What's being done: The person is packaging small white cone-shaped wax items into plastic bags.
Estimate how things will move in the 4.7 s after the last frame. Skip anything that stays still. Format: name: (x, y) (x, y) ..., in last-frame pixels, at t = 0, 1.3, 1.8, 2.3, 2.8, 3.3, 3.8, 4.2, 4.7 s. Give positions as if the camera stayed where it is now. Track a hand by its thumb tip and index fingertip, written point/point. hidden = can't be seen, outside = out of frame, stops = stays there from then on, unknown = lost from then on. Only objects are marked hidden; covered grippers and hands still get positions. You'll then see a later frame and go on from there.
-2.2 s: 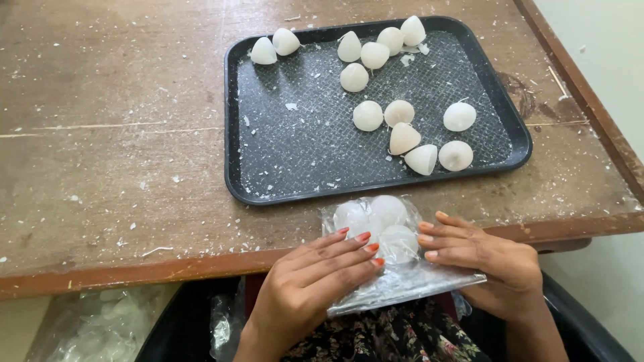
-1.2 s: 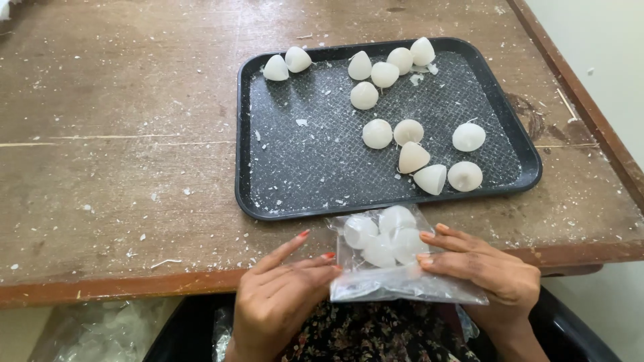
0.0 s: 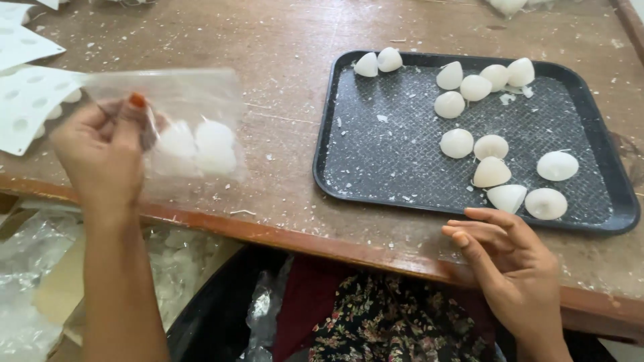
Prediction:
clear plastic bag of wax cones: (186, 131) (157, 129) (151, 145) stops
white wax cone: (457, 143) (457, 143) (457, 143) (457, 143) (457, 143) (455, 144) (446, 179) (440, 187) (433, 188)
white wax cone: (491, 148) (491, 148) (491, 148) (491, 148) (491, 148) (484, 145) (480, 175) (472, 186) hidden
left hand: (140, 95)/(147, 106) (196, 109)/(174, 98) (345, 126)/(323, 82) (371, 121)/(371, 115) (387, 129)/(388, 123) (383, 126)/(384, 120) (372, 117)/(367, 111) (311, 134)/(302, 133) (256, 312)/(234, 301)
right hand: (461, 238)/(468, 211) (460, 248)/(457, 231) (458, 253)/(453, 240) (549, 207)/(564, 188) (451, 148)/(465, 123) (443, 161)/(448, 141) (441, 196)/(437, 166) (444, 203)/(434, 176) (422, 192)/(413, 176)

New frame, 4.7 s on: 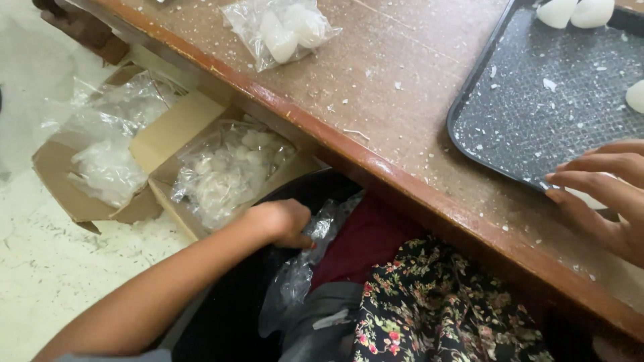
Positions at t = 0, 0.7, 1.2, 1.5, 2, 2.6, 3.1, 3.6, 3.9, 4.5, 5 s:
clear plastic bag: hidden hidden hidden hidden hidden (305, 244) (320, 257) outside outside outside outside
white wax cone: (586, 197) hidden hidden hidden hidden hidden hidden outside stops
left hand: (313, 249)/(294, 231) (317, 245)/(313, 218) (307, 248)/(301, 227) (294, 274)/(293, 270) (288, 256)/(292, 245) (283, 256)/(298, 244) (303, 235)/(290, 220) outside/(627, 23) outside/(623, 49) outside outside/(612, 36)
right hand: (551, 197)/(550, 175) (518, 202)/(517, 192) (521, 206)/(514, 193) (542, 236)/(516, 202) (514, 202)/(518, 194) (517, 209)/(512, 193) (517, 203)/(519, 194) outside outside outside outside

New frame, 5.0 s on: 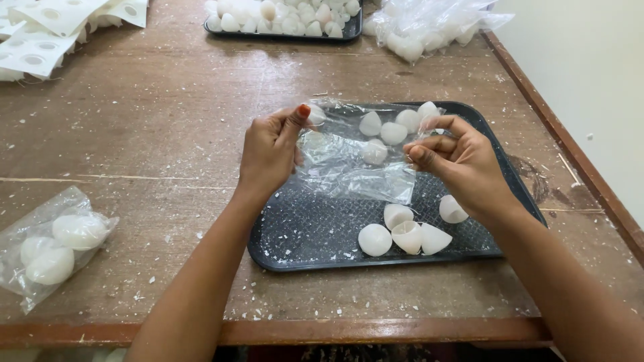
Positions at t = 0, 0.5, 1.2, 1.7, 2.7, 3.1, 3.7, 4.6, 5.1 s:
clear plastic bag: (357, 153) (342, 137) (326, 186) (327, 234) (374, 230) (356, 170) (315, 163) (323, 165) (316, 164)
left hand: (308, 110)/(314, 134) (265, 96)/(298, 110) (338, 122)/(316, 90) (364, 173)/(361, 170) (364, 177)/(344, 193) (313, 142)/(311, 148) (259, 93)/(257, 101) (280, 101)/(272, 107) (253, 128)/(251, 128)
right hand: (416, 152)/(419, 133) (403, 172)/(408, 137) (373, 213)/(379, 179) (389, 185)/(386, 150) (437, 173)/(447, 167) (429, 157)/(419, 145) (398, 178)/(388, 174) (371, 207)/(358, 206) (385, 193)/(376, 190)

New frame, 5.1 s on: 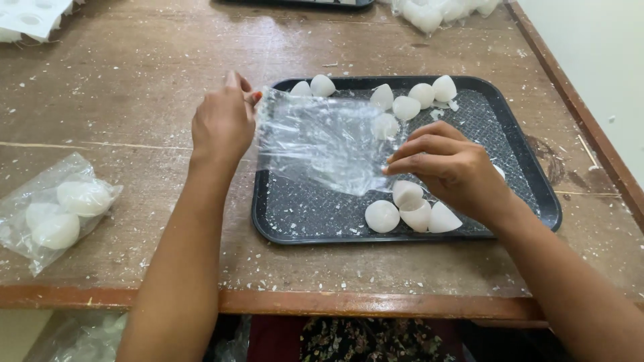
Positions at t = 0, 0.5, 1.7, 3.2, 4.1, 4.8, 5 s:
clear plastic bag: (324, 141) (324, 157) (313, 122) (359, 166) (386, 160) (368, 170) (368, 177)
white wax cone: (406, 194) (406, 194) (410, 198) (391, 148) (381, 158) (354, 211) (330, 234)
pinkish wax cone: (416, 216) (416, 216) (422, 216) hidden (379, 168) (359, 201) (366, 217)
left hand: (259, 100)/(256, 101) (385, 181)/(369, 137) (331, 139)/(343, 116) (387, 170)/(389, 110) (373, 162)/(389, 109) (352, 154)/(390, 106) (337, 151)/(392, 104)
right hand: (396, 173)/(387, 169) (393, 188)/(389, 181) (403, 238)/(390, 183) (408, 176)/(417, 142) (414, 165)/(424, 104) (496, 105)/(513, 95) (504, 100)/(518, 82)

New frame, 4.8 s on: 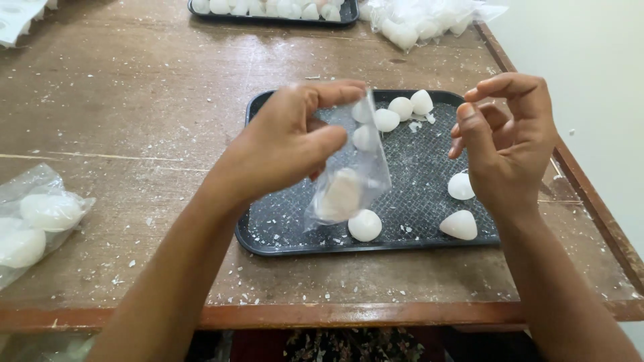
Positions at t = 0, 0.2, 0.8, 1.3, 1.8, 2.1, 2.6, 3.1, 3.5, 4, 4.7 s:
clear plastic bag: (350, 166) (349, 172) (348, 143) (343, 157) (343, 169) (345, 176) (339, 172) (323, 174) (329, 174) (335, 121) (343, 229)
white wax cone: (337, 199) (305, 207) (321, 182) (315, 192) (318, 199) (310, 199) (301, 205) hidden hidden hidden (336, 220)
pinkish wax cone: (342, 188) (334, 186) (332, 160) (334, 173) (331, 181) (332, 193) (324, 192) (315, 187) (327, 182) (326, 128) (344, 196)
off-white wax cone: (459, 225) (459, 225) (459, 225) (461, 208) (351, 156) (333, 181) (323, 185) hidden hidden hidden (358, 209)
white wax cone: (461, 186) (461, 186) (459, 178) (444, 180) (400, 87) (389, 112) (439, 95) (431, 204) stops
left hand: (334, 150)/(370, 105) (320, 145)/(372, 103) (330, 121)/(364, 86) (325, 143)/(374, 103) (331, 140)/(374, 104) (325, 144)/(375, 108) (316, 142)/(367, 112) (308, 143)/(362, 114) (306, 136)/(330, 148) (303, 101)/(288, 93) (348, 297)/(332, 282)
right hand: (467, 107)/(481, 98) (474, 104)/(486, 87) (438, 227)/(440, 166) (442, 211)/(434, 185) (366, 116)/(379, 83) (366, 126)/(374, 84) (415, 105)/(423, 84) (388, 177)/(392, 149) (372, 157)/(373, 141) (403, 104)/(408, 98) (391, 302)/(390, 264)

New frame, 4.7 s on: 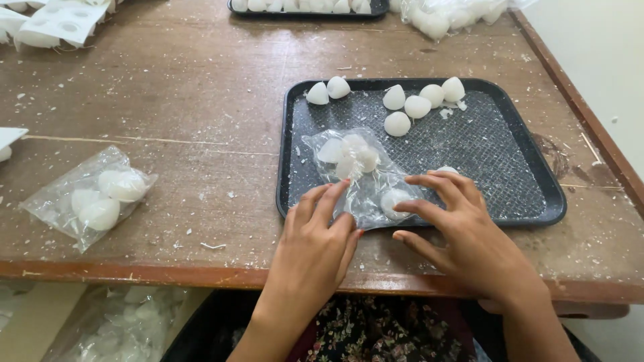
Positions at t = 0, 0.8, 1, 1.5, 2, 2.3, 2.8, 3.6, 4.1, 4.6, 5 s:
clear plastic bag: (354, 176) (358, 173) (358, 177) (356, 190) (364, 201) (363, 200) (359, 180) (357, 184) (357, 186) (351, 190) (352, 184)
white wax cone: (348, 168) (352, 168) (351, 170) (346, 172) (354, 183) (354, 185) (354, 171) (354, 178) (352, 181) (345, 189) (349, 192)
pinkish wax cone: (354, 147) (360, 145) (359, 146) (354, 148) (363, 158) (362, 160) (360, 147) (361, 153) (360, 156) (353, 162) (356, 166)
white wax cone: (330, 152) (335, 151) (335, 152) (330, 153) (338, 163) (336, 164) (336, 153) (335, 160) (334, 161) (328, 167) (331, 172)
off-white wax cone: (367, 159) (372, 158) (371, 159) (367, 162) (376, 174) (374, 175) (373, 161) (374, 167) (374, 171) (367, 177) (370, 181)
left hand: (358, 235)/(345, 223) (363, 234)/(352, 217) (367, 248)/(360, 233) (329, 264)/(337, 246) (331, 257)/(349, 215) (337, 248)/(346, 234) (333, 235)/(330, 229) (335, 225)/(310, 211) (326, 221)/(311, 209) (355, 263)/(350, 220) (340, 229)/(357, 207)
right hand: (398, 242)/(397, 210) (376, 241)/(375, 214) (386, 237)/(393, 221) (407, 238)/(403, 224) (423, 246)/(410, 216) (425, 238)/(412, 227) (418, 236)/(416, 221) (409, 213)/(428, 200) (407, 209)/(428, 198) (396, 243)/(389, 211) (401, 223)/(391, 203)

